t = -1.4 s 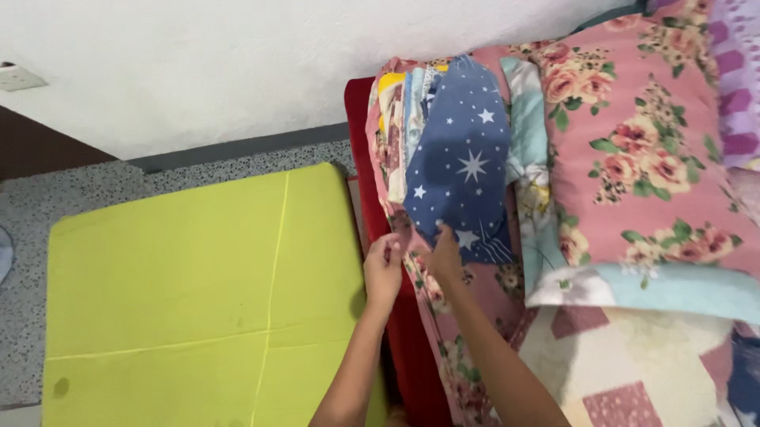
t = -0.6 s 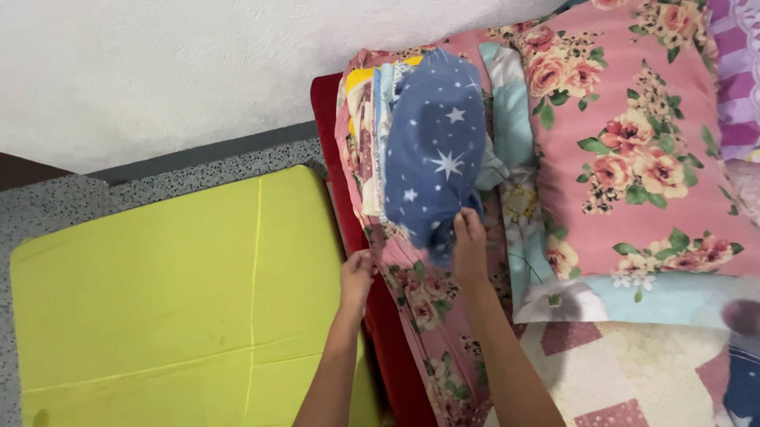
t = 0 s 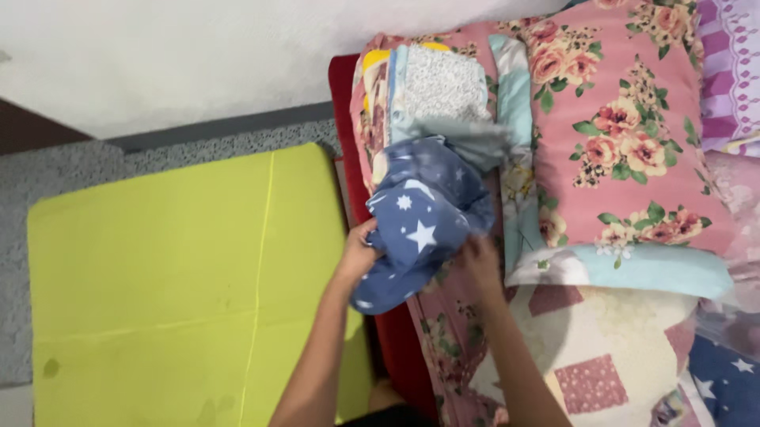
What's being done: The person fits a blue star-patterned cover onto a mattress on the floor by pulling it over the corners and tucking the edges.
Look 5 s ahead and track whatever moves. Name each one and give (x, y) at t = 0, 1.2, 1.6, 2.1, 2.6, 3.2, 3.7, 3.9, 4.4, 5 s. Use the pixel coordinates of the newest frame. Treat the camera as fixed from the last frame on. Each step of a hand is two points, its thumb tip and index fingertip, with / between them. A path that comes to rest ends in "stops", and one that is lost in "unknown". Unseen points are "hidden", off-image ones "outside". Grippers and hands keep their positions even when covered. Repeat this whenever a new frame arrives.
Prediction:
blue star-patterned mattress cover: (422, 223) (146, 425) outside outside outside outside (157, 417) outside (151, 398) outside
left hand: (388, 250)/(394, 222) (161, 384)/(134, 371) (123, 416)/(109, 414) (33, 412)/(16, 404) outside (235, 388)/(219, 376) (100, 399)/(106, 392) (135, 351)/(138, 334) (198, 366)/(197, 365) (135, 377)/(145, 371)
right hand: (461, 240)/(460, 237) (286, 300)/(280, 291) (291, 258)/(277, 247) (293, 237)/(283, 235) (254, 327)/(239, 313) (187, 264)/(185, 264) (291, 171)/(292, 152) (186, 345)/(143, 301) (185, 219)/(166, 221) (162, 391)/(83, 364)

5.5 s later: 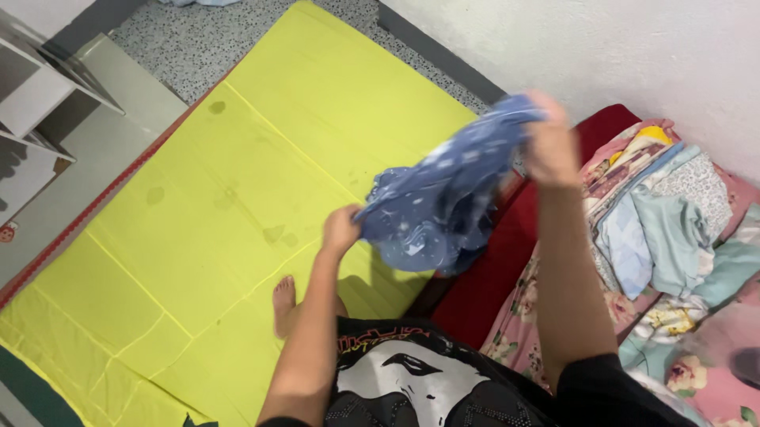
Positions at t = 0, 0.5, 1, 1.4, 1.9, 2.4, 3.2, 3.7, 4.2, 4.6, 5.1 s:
blue star-patterned mattress cover: (439, 196) (391, 233) (421, 197) (430, 188) (397, 205) (337, 235) (226, 233) (166, 208) (137, 220) (164, 232) (219, 211)
left hand: (361, 215)/(363, 214) (366, 192)/(374, 175) (410, 191)/(409, 177) (344, 201)/(356, 188) (183, 221)/(178, 210) (122, 285)/(119, 298) outside outside (178, 162)/(176, 125) (203, 144)/(209, 145) (232, 120)/(234, 124)
right hand: (519, 110)/(510, 104) (393, 199)/(387, 180) (438, 139)/(424, 136) (505, 121)/(493, 102) (579, 98)/(580, 94) (502, 127)/(502, 122) (346, 211)/(344, 199) (396, 137)/(389, 128) (205, 147)/(219, 152) (228, 200)/(241, 186) (335, 184)/(336, 186)

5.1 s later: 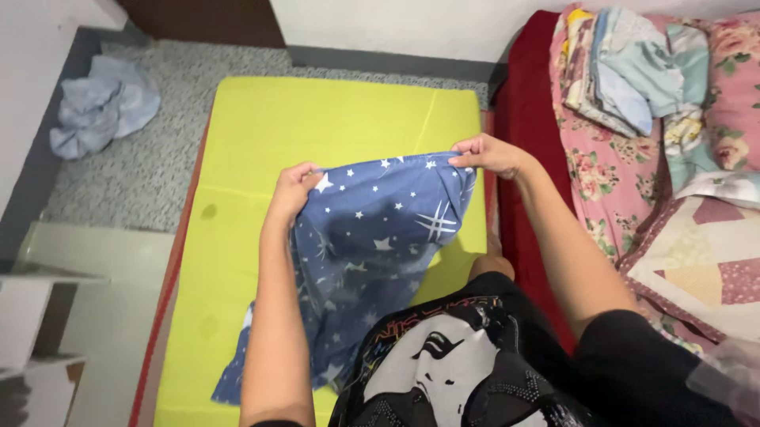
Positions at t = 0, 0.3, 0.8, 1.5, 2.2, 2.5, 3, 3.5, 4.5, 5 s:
blue star-patterned mattress cover: (362, 255) (405, 202) (466, 136) (434, 135) (419, 142) (423, 129) (416, 141) (419, 146) (411, 158) (385, 152)
yellow-green mattress: (279, 249) (279, 249) (279, 249) (279, 249) (279, 249) (360, 95) (340, 105) (342, 105) (264, 238) (264, 238)
left hand: (322, 174)/(324, 177) (374, 131)/(376, 133) (451, 72)/(447, 76) (440, 74)/(437, 76) (446, 82)/(442, 82) (445, 63)/(442, 61) (421, 73)/(418, 77) (405, 83)/(404, 86) (392, 118)/(389, 120) (352, 141)/(347, 141)
right hand: (452, 164)/(447, 168) (491, 118)/(484, 120) (535, 82)/(530, 85) (488, 97)/(486, 98) (476, 110)/(470, 115) (475, 108)/(469, 110) (470, 122)/(466, 127) (472, 125)/(465, 132) (426, 102)/(421, 89) (368, 132)/(364, 128)

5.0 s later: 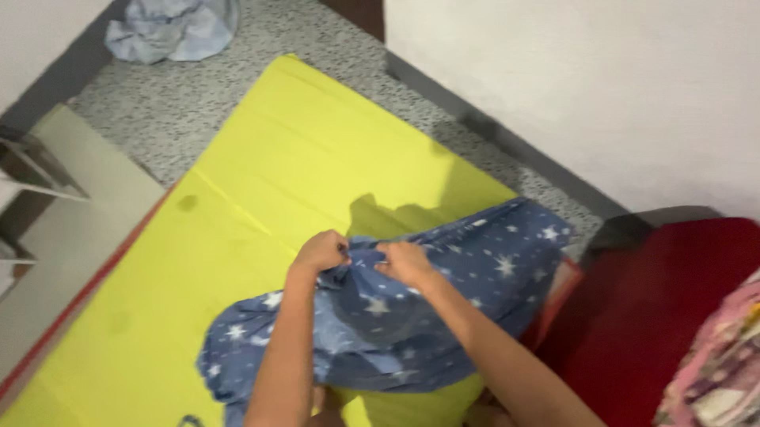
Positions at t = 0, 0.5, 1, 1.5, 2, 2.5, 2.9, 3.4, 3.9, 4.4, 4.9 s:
blue star-patterned mattress cover: (380, 308) (339, 304) (289, 284) (223, 238) (187, 195) (154, 130) (224, 156) (258, 125) (307, 151) (313, 161) (307, 163)
yellow-green mattress: (243, 261) (243, 261) (243, 261) (243, 261) (243, 261) (243, 261) (243, 261) (243, 261) (243, 261) (243, 261) (199, 223)
left hand: (350, 266)/(346, 259) (270, 233)/(267, 229) (179, 200)/(174, 210) (111, 196)/(114, 190) (145, 113)/(139, 109) (153, 57)/(157, 52) (197, 35)/(212, 35) (230, 13)/(238, 21) (279, 42)/(279, 46) (290, 67)/(293, 71) (281, 75)/(289, 83)
right hand: (377, 268)/(377, 255) (308, 238)/(316, 229) (226, 218)/(230, 211) (149, 180)/(143, 172) (145, 104)/(150, 93) (129, 41)/(134, 30) (196, 102)/(192, 110) (214, 94)/(215, 85) (262, 93)/(266, 93) (263, 105)/(270, 109) (226, 120)/(234, 126)

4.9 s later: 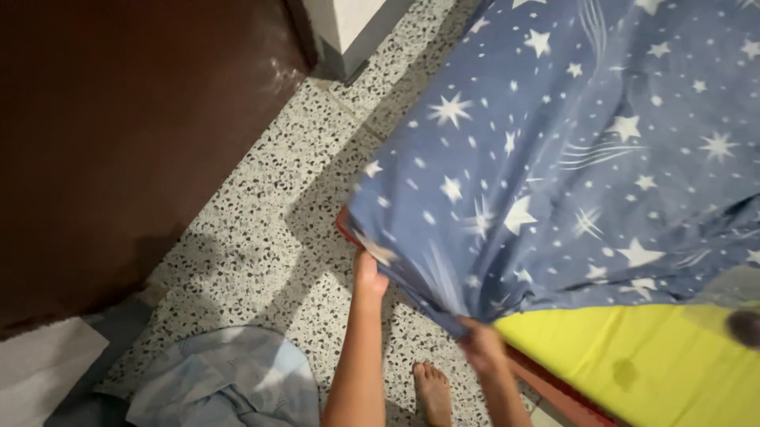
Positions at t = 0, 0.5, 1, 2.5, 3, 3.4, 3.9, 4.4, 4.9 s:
blue star-patterned mattress cover: (570, 166) (587, 172) (722, 177) outside outside outside outside outside outside
yellow-green mattress: (647, 338) (689, 352) outside stops
left hand: (374, 240)/(381, 230) (393, 270)/(392, 269) (622, 309)/(621, 307) outside outside outside outside outside outside
right hand: (465, 317)/(463, 308) (516, 331)/(508, 321) (698, 370)/(666, 343) outside outside outside outside outside outside

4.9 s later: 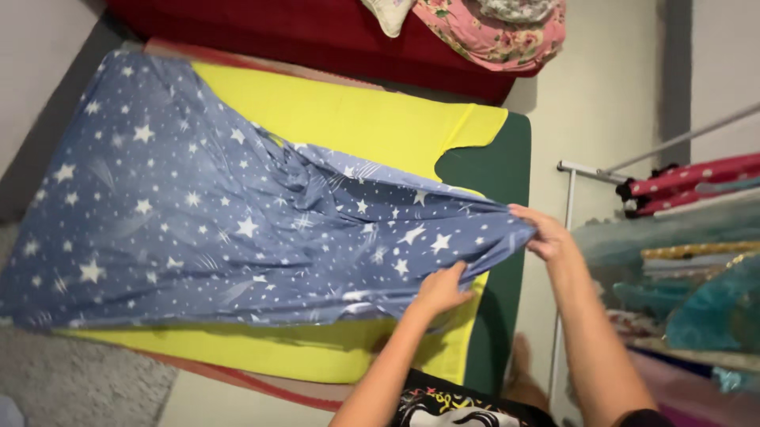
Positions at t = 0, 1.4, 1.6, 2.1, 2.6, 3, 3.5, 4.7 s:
blue star-patterned mattress cover: (220, 213) (366, 293) (387, 291) (410, 253) (390, 207) (397, 159) (391, 124) (384, 129)
left hand: (472, 295)/(463, 268) (529, 358)/(524, 347) (530, 338)/(500, 313) (603, 240)/(596, 236) (625, 227)/(636, 210) (606, 207)/(602, 203) (581, 141)/(572, 151) (513, 156)/(512, 162)
right hand: (514, 211)/(510, 206) (522, 188)/(511, 193) (575, 190)/(560, 189) (590, 207)/(577, 211) (550, 138)/(543, 145) (656, 100)/(643, 94) (624, 126)/(607, 136) (563, 153)/(556, 151)

